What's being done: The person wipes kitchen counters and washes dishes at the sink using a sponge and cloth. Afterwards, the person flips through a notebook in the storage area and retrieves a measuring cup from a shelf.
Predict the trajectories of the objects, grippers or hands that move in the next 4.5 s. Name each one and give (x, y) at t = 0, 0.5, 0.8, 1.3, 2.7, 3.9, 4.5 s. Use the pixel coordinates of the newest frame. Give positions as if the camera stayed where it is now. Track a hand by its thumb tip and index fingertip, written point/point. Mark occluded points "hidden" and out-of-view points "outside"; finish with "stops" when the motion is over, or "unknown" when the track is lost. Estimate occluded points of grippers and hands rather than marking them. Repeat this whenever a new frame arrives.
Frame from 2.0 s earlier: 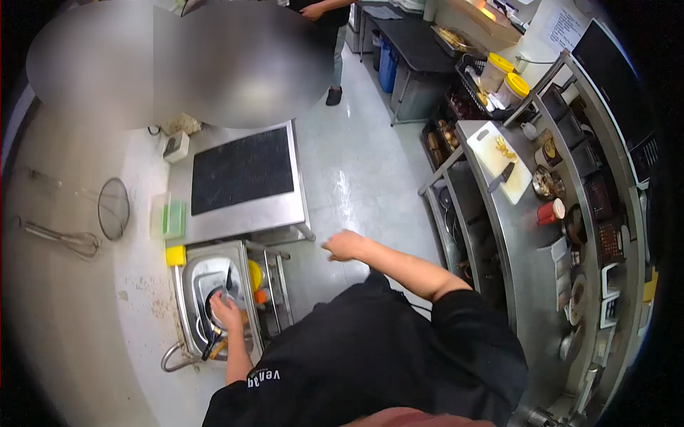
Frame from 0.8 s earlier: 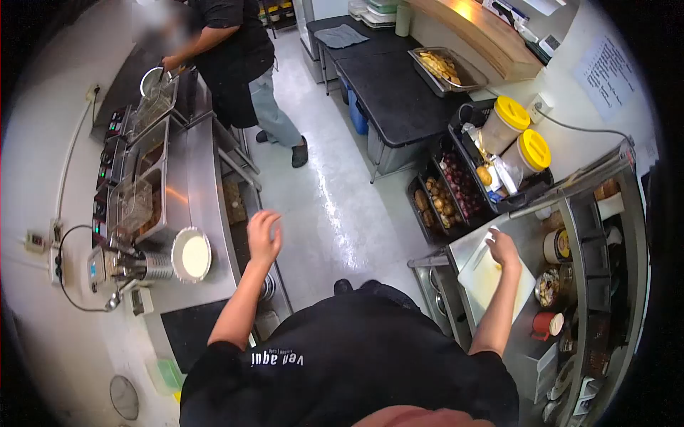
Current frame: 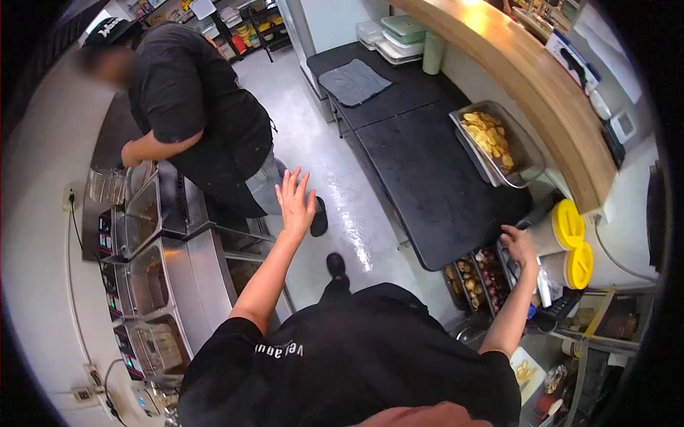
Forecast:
gray and yellow cloth: (355, 82) (355, 82) (355, 82) (361, 69) (360, 50) hidden hidden
left hand: (312, 192)/(307, 174) (349, 127)/(349, 120) (355, 105)/(360, 100) (355, 56)/(356, 59) (279, 35)/(282, 37) (224, 52)/(224, 55) (246, 13)/(246, 15)
right hand: (506, 236)/(506, 227) (480, 242)/(482, 241) (447, 185)/(451, 186) (365, 78)/(372, 89) (335, 63)/(346, 63) (275, 30)/(279, 33) outside

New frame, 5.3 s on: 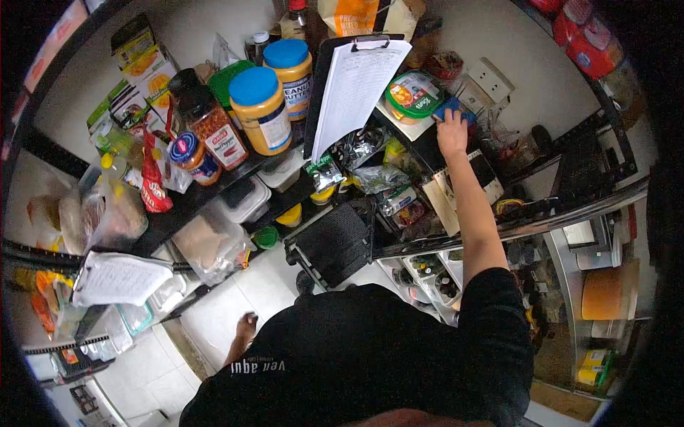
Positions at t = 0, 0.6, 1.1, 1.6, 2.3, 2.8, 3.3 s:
red spiral notebook: (441, 115) (441, 115) (455, 112) (443, 161) (356, 174) (356, 177) (349, 205)
blue notebook: (457, 110) (464, 109) (455, 117) (446, 125) (446, 125) (446, 125) hidden
right hand: (442, 127)/(445, 127) (452, 124)/(457, 111) (453, 118)/(460, 106) (456, 126)/(466, 122) (398, 230)/(403, 218) (374, 315)/(375, 313) (377, 297)/(385, 289)

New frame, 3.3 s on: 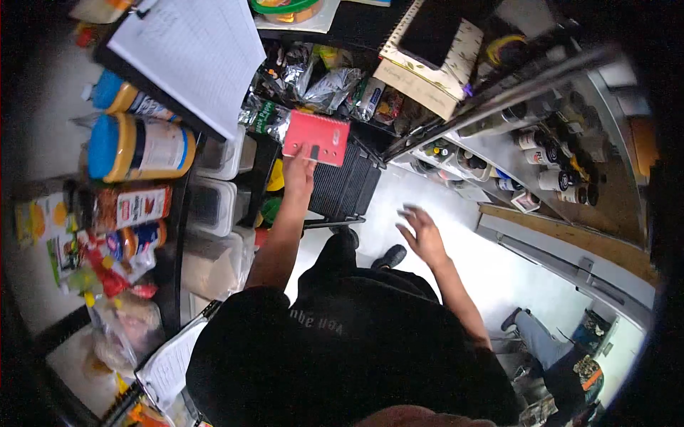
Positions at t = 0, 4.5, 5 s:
red spiral notebook: (316, 139) hidden (506, 396)
right hand: (401, 228)/(405, 214) (473, 422)/(483, 411) (485, 406)/(506, 398)

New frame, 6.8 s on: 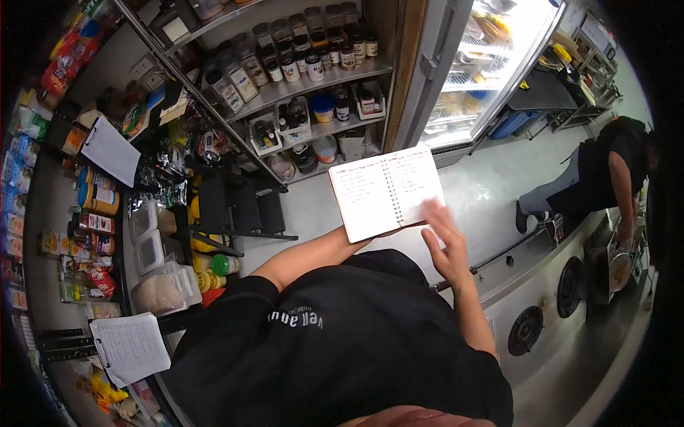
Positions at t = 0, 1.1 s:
right hand: (421, 236)/(427, 212) (385, 262)/(376, 239)

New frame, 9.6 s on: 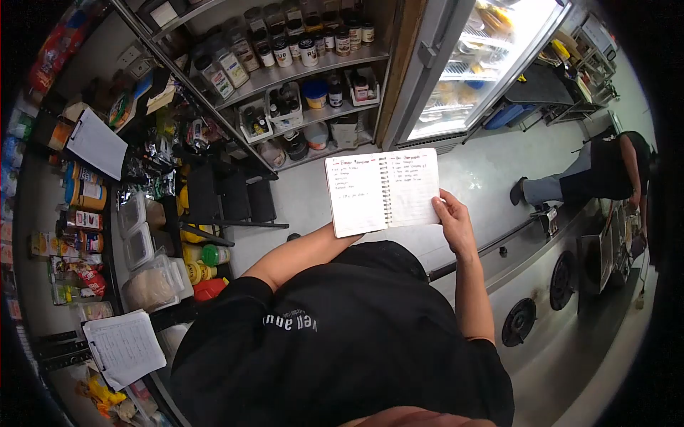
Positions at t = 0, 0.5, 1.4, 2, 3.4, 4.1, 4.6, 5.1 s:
red spiral notebook: (384, 191) (372, 187) (328, 175) (224, 159) (135, 75) (136, 83) stops
right hand: (435, 199)/(430, 191) (423, 192)/(416, 185) (380, 167)/(372, 158) (261, 144)/(260, 136) (150, 64)/(150, 57) (152, 67)/(153, 61) (130, 101)/(124, 98) (198, 143)/(197, 139)

